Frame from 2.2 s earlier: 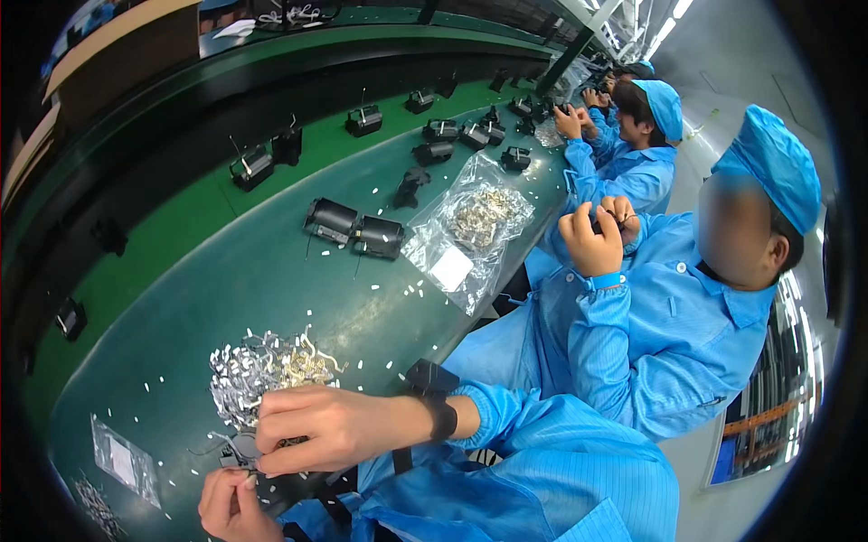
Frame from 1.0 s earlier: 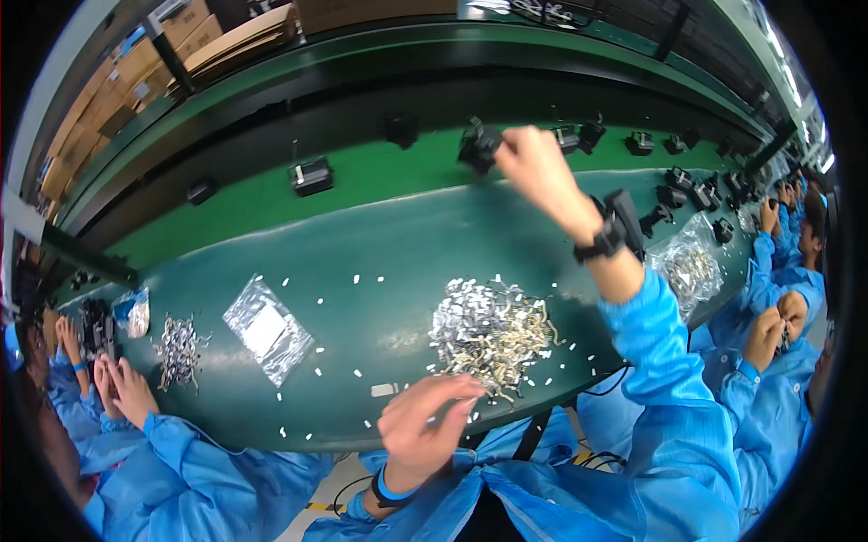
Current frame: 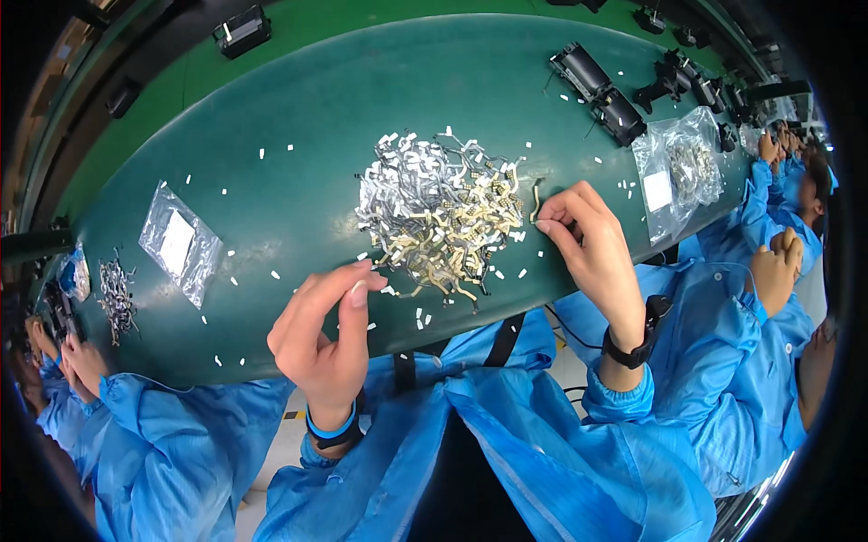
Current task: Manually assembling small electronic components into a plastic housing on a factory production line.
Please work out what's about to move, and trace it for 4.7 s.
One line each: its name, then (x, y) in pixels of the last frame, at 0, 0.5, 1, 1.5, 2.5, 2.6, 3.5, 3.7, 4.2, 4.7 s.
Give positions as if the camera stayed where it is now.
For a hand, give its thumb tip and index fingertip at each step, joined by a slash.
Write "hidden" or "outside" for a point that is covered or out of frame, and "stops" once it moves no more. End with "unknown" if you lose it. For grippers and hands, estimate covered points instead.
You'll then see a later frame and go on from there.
small flex cable: (536, 201) (475, 278) (445, 255) (414, 247) (376, 250) (397, 243) (415, 270) (420, 264) (417, 274) (476, 233)
left hand: (356, 280)/(360, 264) (448, 270)/(429, 235) (417, 278)/(416, 259) (405, 282)/(399, 261) (333, 269)/(353, 242) (349, 267)/(362, 234) (402, 284)/(393, 255) (396, 286)/(390, 258) (397, 289)/(393, 243) (248, 7)/outside
right hand: (550, 227)/(552, 211) (479, 256)/(468, 249) (462, 264)/(462, 249) (432, 265)/(423, 242) (413, 265)/(423, 245) (407, 266)/(414, 239) (438, 296)/(423, 274) (439, 279)/(434, 267) (432, 280)/(435, 268) (483, 226)/(483, 223)

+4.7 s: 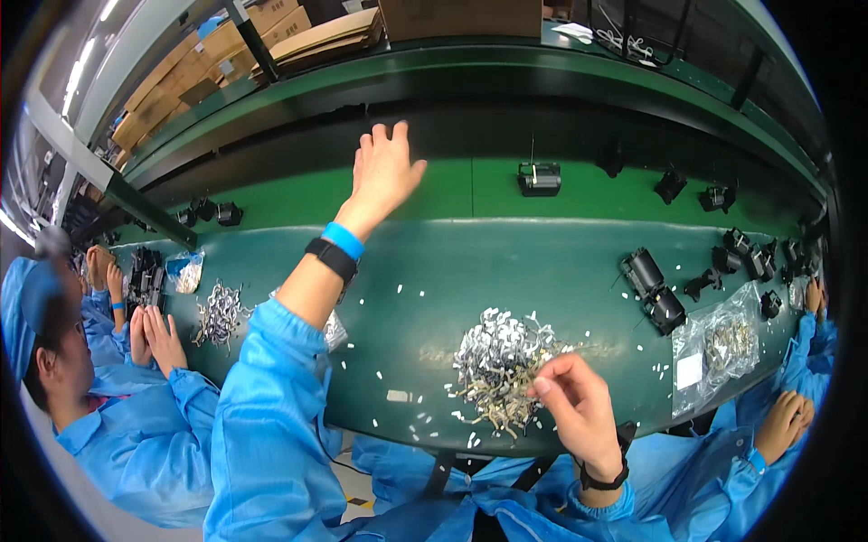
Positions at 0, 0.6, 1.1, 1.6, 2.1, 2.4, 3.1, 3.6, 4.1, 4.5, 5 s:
black plastic housing: (538, 179) (544, 175) (516, 405) (478, 411) (405, 397) (415, 410) (414, 411) (412, 411) (425, 402) stops
small flex cable: (533, 388) hidden hidden (572, 378) (519, 416) (539, 415) (495, 422) (492, 419) (487, 409) (492, 394) (496, 396)
left hand: (418, 161)/(400, 125) (544, 190)/(542, 180) (496, 408)/(502, 395) (455, 455)/(426, 354) (414, 429)/(397, 350) (358, 405)/(422, 351) (418, 430)/(393, 346) (407, 422)/(401, 349) (416, 413)/(404, 348) (393, 390)/(416, 349) (376, 387)/(418, 352)
right hand: (539, 384)/(540, 382) (552, 367)/(556, 368) (624, 334)/(610, 309) (573, 382)/(567, 377) (520, 421)/(517, 415) (536, 416)/(549, 406) (508, 422)/(504, 414) (494, 415)/(494, 407) (487, 412)/(493, 402) (495, 401)/(499, 397) (494, 403)/(499, 396)

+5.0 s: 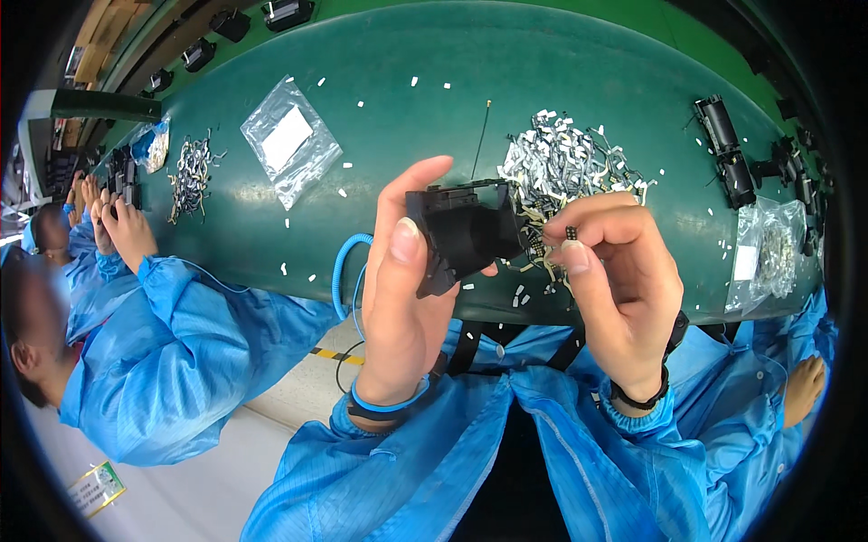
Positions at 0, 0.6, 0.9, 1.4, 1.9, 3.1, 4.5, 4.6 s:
black plastic housing: (464, 236) (464, 231) (464, 223) (451, 225) (456, 235) (464, 235) (498, 253) (499, 252)
small flex cable: (570, 234) (565, 225) (559, 226) (571, 223) (570, 234) (540, 226) (550, 246) (550, 247)
left hand: (377, 217)/(443, 161) (399, 223)/(426, 158) (403, 218)/(422, 156) (348, 212)/(430, 155) (348, 231)/(421, 162) (400, 222)/(440, 164) (488, 242)/(498, 213) (487, 242)/(497, 212)
right hand: (566, 246)/(577, 236) (563, 239)/(573, 232) (567, 238)/(578, 232) (566, 242)/(569, 228) (564, 255)/(567, 240) (559, 233)/(569, 221) (562, 258)/(568, 249) (560, 259)/(569, 253)

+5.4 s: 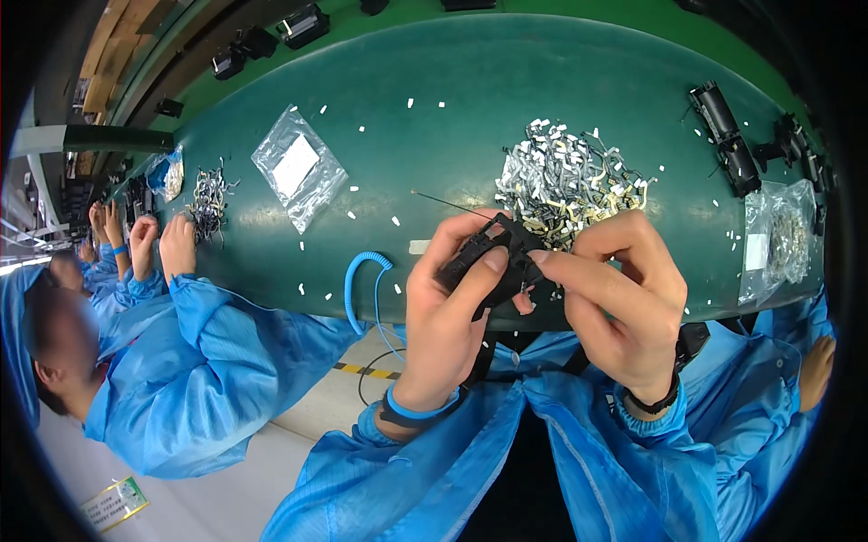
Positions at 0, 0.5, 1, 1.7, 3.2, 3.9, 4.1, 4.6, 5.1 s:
black plastic housing: (496, 263) (521, 267) (528, 278) (535, 283) (556, 281) (517, 224) (510, 225) (510, 237) (513, 248)
small flex cable: (533, 257) (545, 261) (543, 279) (545, 284) (562, 295) hidden hidden hidden hidden
left hand: (497, 256)/(500, 215) (531, 297)/(478, 255) (509, 283)/(506, 271) (531, 297)/(530, 266) (541, 311)/(543, 290) (518, 304)/(528, 280) (516, 306)/(533, 279) (518, 308)/(521, 279) (518, 313)/(524, 288)
right hand: (572, 283)/(550, 252) (557, 277)/(560, 250) (554, 295)/(561, 269) (560, 303)/(564, 278) (562, 305)/(584, 288) (569, 284)/(578, 269) (567, 282)/(574, 263) (557, 290)/(570, 267) (562, 278)/(577, 273)

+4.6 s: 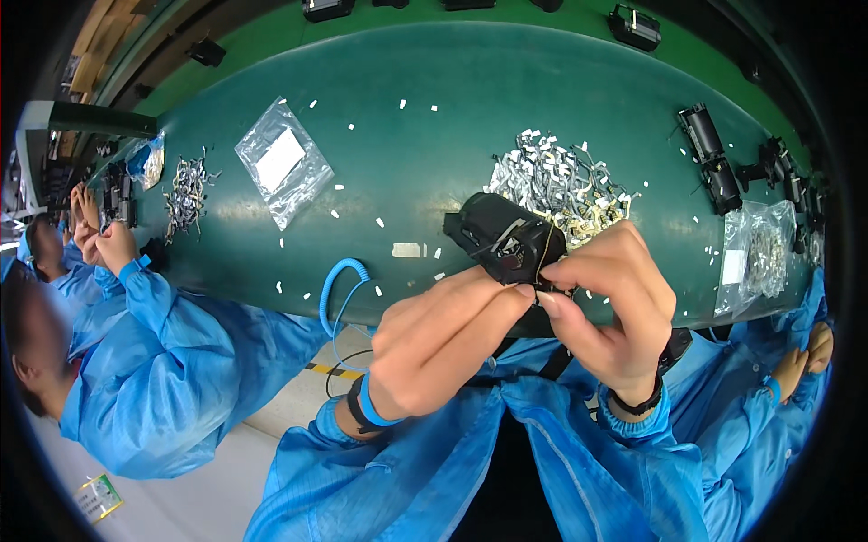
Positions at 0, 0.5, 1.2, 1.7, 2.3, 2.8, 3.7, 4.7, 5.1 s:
black plastic housing: (505, 240) (506, 251) (547, 272) outside outside outside stops
small flex cable: hidden hidden hidden hidden hidden hidden (528, 229) (527, 262) (533, 250)
left hand: (504, 312)/(510, 283) (503, 317)/(513, 292) (506, 309)/(504, 288) (536, 340)/(551, 326) (504, 340)/(515, 328) (472, 313)/(480, 302) (497, 240)/(494, 196) (509, 277)/(505, 256) (510, 268)/(509, 245)
right hand: (543, 296)/(559, 272) (548, 284)/(564, 279) (558, 300)/(564, 231) outside outside (622, 41)/(612, 23) (546, 254)/(544, 248) (531, 270)/(530, 259) (530, 262)/(547, 250)

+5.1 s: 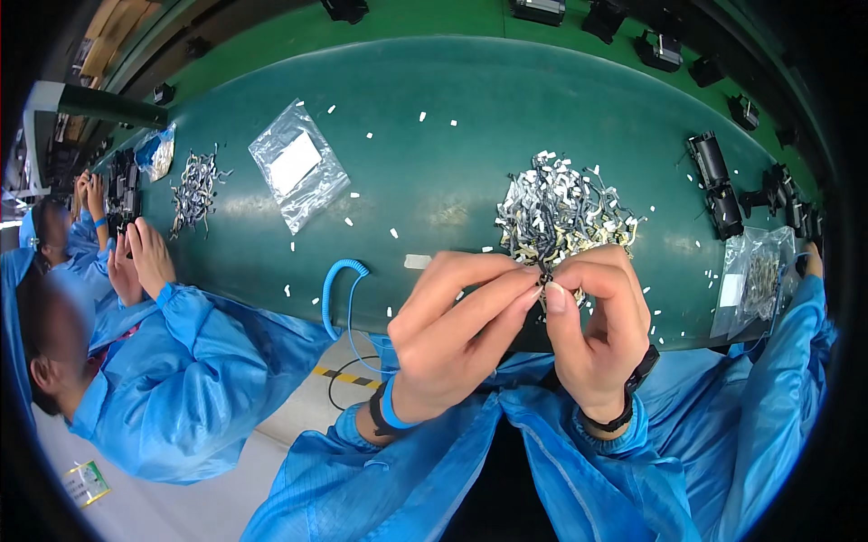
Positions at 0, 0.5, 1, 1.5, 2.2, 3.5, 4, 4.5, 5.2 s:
black plastic housing: (540, 9) (540, 9) (540, 9) (540, 9) (532, 115) (522, 282) (517, 295) (525, 287) (512, 294)
small flex cable: (545, 275) (561, 263) (530, 268) hidden hidden hidden hidden hidden hidden
left hand: (522, 290)/(524, 270) (482, 261)/(473, 228) (496, 276)/(494, 253) (374, 261)/(387, 238) (378, 329)/(366, 300) (369, 290)/(501, 261) (378, 341)/(507, 281) (402, 354)/(501, 288) (492, 316)/(466, 294)
right hand: (541, 286)/(559, 277) (561, 284)/(561, 278) (578, 278)/(574, 277) (562, 50)/(574, 36) (585, 176)/(525, 85) (584, 271)/(485, 279) (573, 281)/(482, 282) (582, 275)/(489, 278) (569, 278)/(480, 286)

